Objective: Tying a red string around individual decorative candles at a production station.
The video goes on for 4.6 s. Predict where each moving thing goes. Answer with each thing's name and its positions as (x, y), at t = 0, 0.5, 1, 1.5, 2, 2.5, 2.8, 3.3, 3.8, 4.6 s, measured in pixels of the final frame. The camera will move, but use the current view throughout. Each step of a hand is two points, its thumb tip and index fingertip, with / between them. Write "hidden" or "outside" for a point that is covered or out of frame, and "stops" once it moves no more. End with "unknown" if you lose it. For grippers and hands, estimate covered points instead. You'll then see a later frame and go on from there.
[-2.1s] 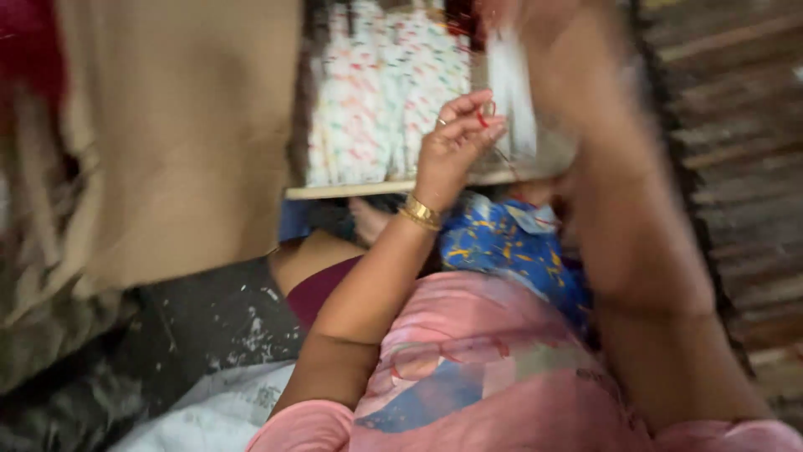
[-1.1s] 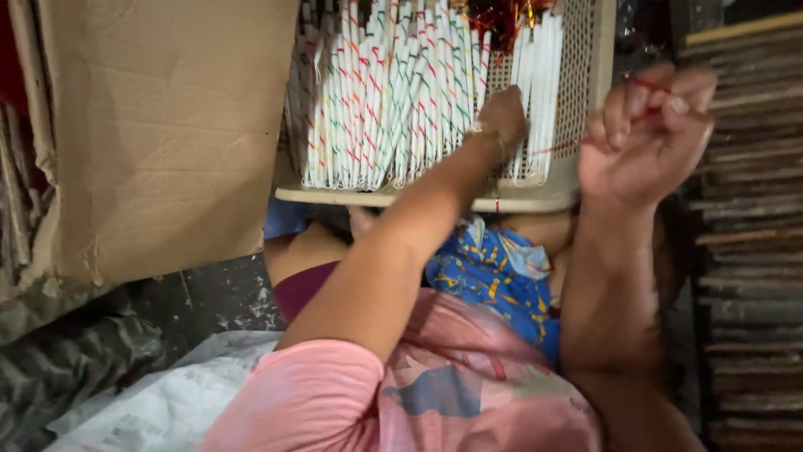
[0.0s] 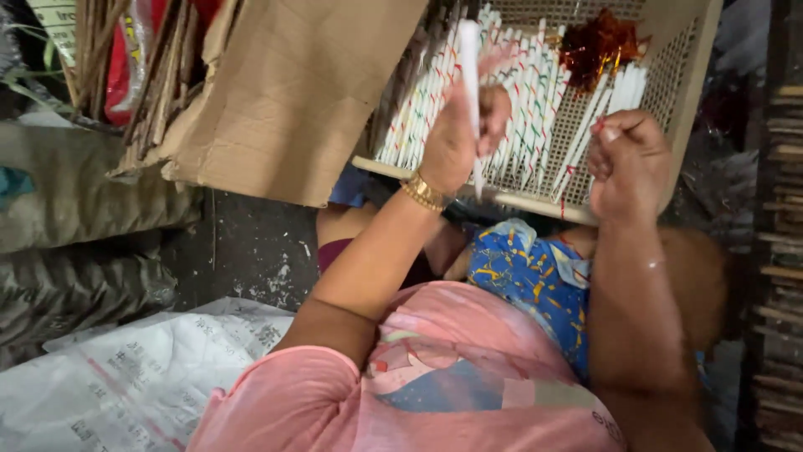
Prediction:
white taper candle: (473, 103) (558, 136) (537, 181) (536, 195) (531, 188) (536, 186) (520, 150) (517, 128) (507, 106) (501, 86)
red foil string: (597, 128) (668, 149) (622, 161) (618, 164) (626, 145) (637, 146) (602, 148) (563, 163) (507, 114) (484, 99)
left hand: (469, 94)/(517, 68) (555, 149)/(568, 103) (555, 162)/(560, 134) (546, 157)/(560, 144) (547, 156)/(557, 118) (546, 153)/(557, 119) (512, 98)/(528, 103) (506, 96)/(510, 88) (505, 121)/(505, 94) (526, 145)/(523, 92)
right hand: (605, 130)/(609, 130) (570, 143)/(577, 154) (566, 142)/(575, 147) (563, 152)/(574, 156) (580, 136)/(582, 144) (570, 138)/(572, 144) (545, 140)/(546, 145) (513, 155)/(512, 161) (523, 157)/(526, 161) (533, 150)/(536, 153)

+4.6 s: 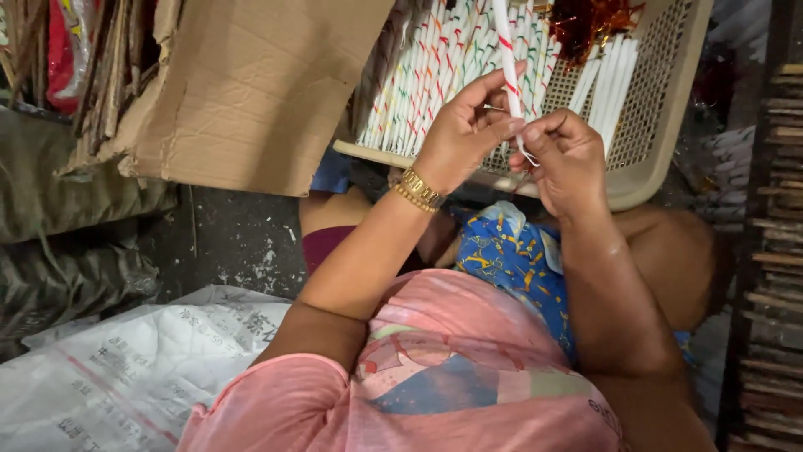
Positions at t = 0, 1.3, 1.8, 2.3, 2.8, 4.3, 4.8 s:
white taper candle: (508, 60) hidden hidden (456, 56) (519, 67) hidden hidden
white taper candle: hidden hidden hidden hidden (586, 90) (538, 44) (512, 106)
red foil string: (511, 85) hidden hidden (456, 56) (519, 67) hidden hidden
red foil string: hidden hidden hidden hidden (684, 115) (544, 154) (565, 117)
left hand: (523, 123)/(519, 63) (536, 144)/(552, 104) (534, 136)/(540, 91) (439, 114)/(432, 75) (566, 143)/(573, 135) (554, 124)/(548, 118) (515, 106)/(531, 84)
right hand: (529, 127)/(533, 131) (547, 139)/(550, 152) (548, 133)/(548, 143) (547, 172)/(548, 153) (769, 104)/(672, 63) (586, 115)/(555, 84) (565, 121)/(570, 125)

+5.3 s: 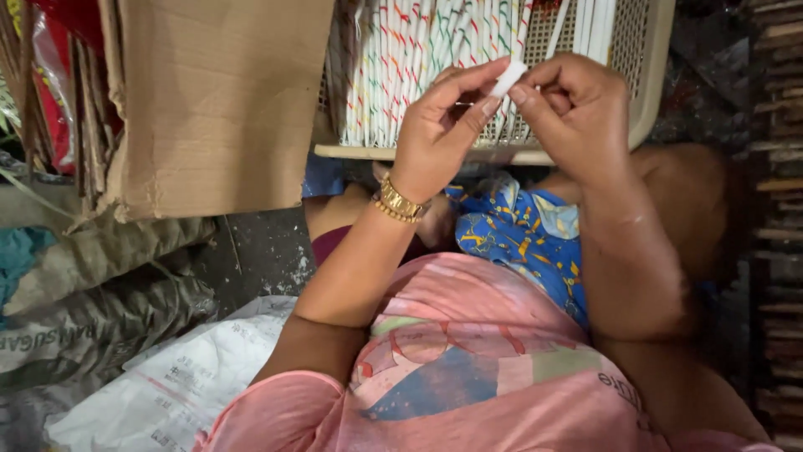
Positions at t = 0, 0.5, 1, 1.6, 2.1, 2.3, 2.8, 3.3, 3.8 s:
white taper candle: (499, 90) (516, 195) (516, 221) (493, 206) (465, 179) (437, 112) (468, 121) (443, 92) (406, 91)
red foil string: (522, 88) (541, 149) hidden hidden (525, 126) (448, 134) (453, 79) (439, 92) (430, 112)
left hand: (493, 102)/(500, 67) (494, 111)/(500, 88) (489, 109)/(505, 87) (491, 104)/(500, 63) (463, 81)/(472, 58) (405, 46)/(437, 12) (465, 77)/(457, 55) (449, 82)/(436, 31) (465, 102)/(457, 48)
right hand: (515, 85)/(522, 93) (506, 100)/(519, 95) (508, 104)/(525, 97) (515, 79)/(520, 83) (508, 77)/(511, 87) (480, 99)/(482, 102) (472, 98)/(479, 101) (470, 110)/(477, 113) (484, 104)/(494, 105)

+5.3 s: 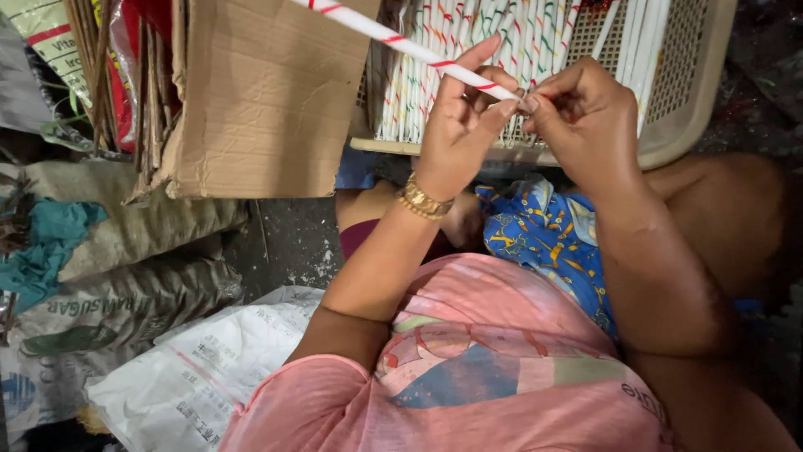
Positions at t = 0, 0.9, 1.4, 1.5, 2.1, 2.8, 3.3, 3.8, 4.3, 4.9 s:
white taper candle: (412, 48) (500, 104) (485, 111) stops
white taper candle: (602, 38) (602, 38) outside outside outside outside outside hidden outside outside
red foil string: (427, 56) (500, 104) (485, 111) stops
red foil string: hidden hidden hidden hidden hidden hidden outside (575, 30) (532, 49) (424, 30)
bunch of plain white candles: (642, 50) (642, 50) (642, 50) (642, 50) (642, 50) (642, 50) (642, 50) (642, 50) (642, 50) (644, 33)
left hand: (511, 103)/(498, 43) (473, 98)/(464, 73) (573, 111)/(570, 84) (571, 104)/(565, 90) outside outside outside (578, 47)/(578, 48) (493, 26)/(505, 35) (418, 41)/(420, 36)
right hand: (528, 96)/(542, 98) (461, 235)/(473, 234) (489, 242)/(496, 236) (494, 204)/(504, 199) (583, 84)/(564, 111) (606, 69)/(592, 91) (673, 29)/(704, 2) (580, 50)/(590, 39) (580, 65)/(579, 55) (614, 49)/outside

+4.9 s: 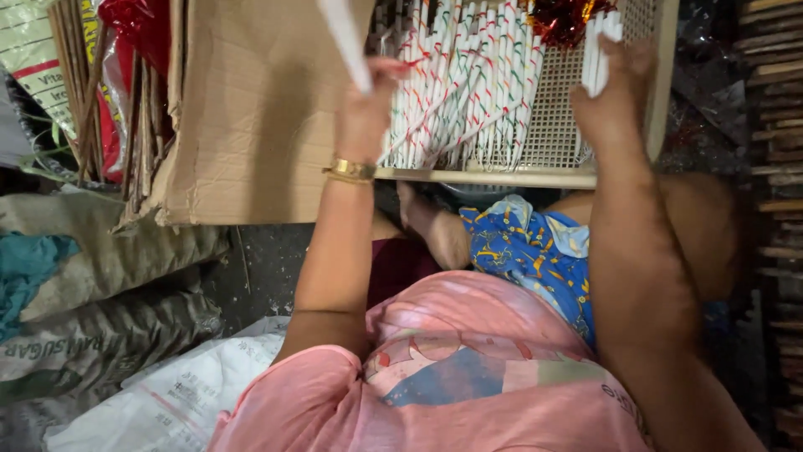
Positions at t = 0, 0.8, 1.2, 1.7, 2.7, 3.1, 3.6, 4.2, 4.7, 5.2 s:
white taper candle: (348, 40) (419, 70) (487, 74) (442, 76) (464, 81) (542, 84) (512, 80) (460, 152) (487, 160) (485, 168)
red foil string: (408, 65) (470, 101) (456, 133) (512, 90) (511, 101) (485, 124) (511, 139) (529, 114) (530, 122) (504, 132)
bunch of plain white candles: (598, 69) (564, 77) stops
left hand: (403, 75)/(405, 70) (398, 130)/(396, 148) (451, 140)/(451, 146) (412, 131)/(407, 150) (428, 135)/(429, 152) (492, 144)/(485, 161) (475, 136)/(475, 144) (477, 122)/(485, 81) (500, 136)/(504, 104) (490, 135)/(499, 118)
right hand: (574, 83)/(596, 37) (682, 33)/(663, 34) (496, 113)/(499, 88) (629, 49)/(612, 52) (625, 59)/(606, 64) (483, 113)/(471, 108) (489, 145)/(490, 142) (534, 115)/(538, 113) (514, 116)/(524, 119) (505, 128)/(517, 126)

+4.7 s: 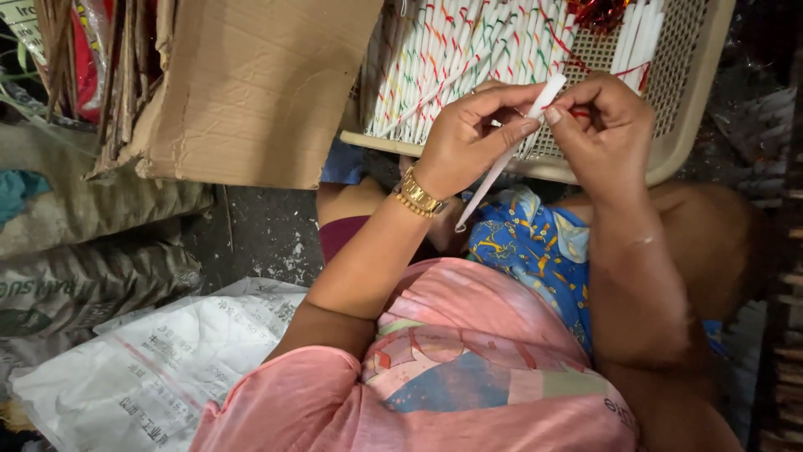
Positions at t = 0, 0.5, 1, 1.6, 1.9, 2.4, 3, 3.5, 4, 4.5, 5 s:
white taper candle: (511, 148) (507, 157) (506, 152) (495, 146) (473, 112) (498, 79) (499, 65) (483, 43) (459, 45) (439, 43) (441, 40)
red foil string: (565, 112) (536, 120) (549, 97) (543, 100) (494, 95) (493, 37) (497, 51) (491, 57) (471, 58) (456, 57) (457, 55)
left hand: (532, 124)/(542, 89) (521, 121)/(533, 103) (529, 116)/(539, 78) (526, 93)/(536, 77) (455, 33)/(488, 3) (512, 74)/(510, 47) (513, 92)/(510, 43) (518, 109)/(514, 46) (532, 118)/(523, 52) (529, 120)/(507, 41) (526, 115)/(522, 60)
right hand: (548, 103)/(558, 108) (535, 115)/(549, 114) (556, 100)/(566, 102) (545, 99)/(553, 102) (517, 110)/(519, 114) (514, 112)/(520, 114) (514, 117)/(520, 119) (529, 107)/(536, 108) (551, 113)/(569, 115) (547, 105)/(568, 122) (545, 105)/(565, 119)

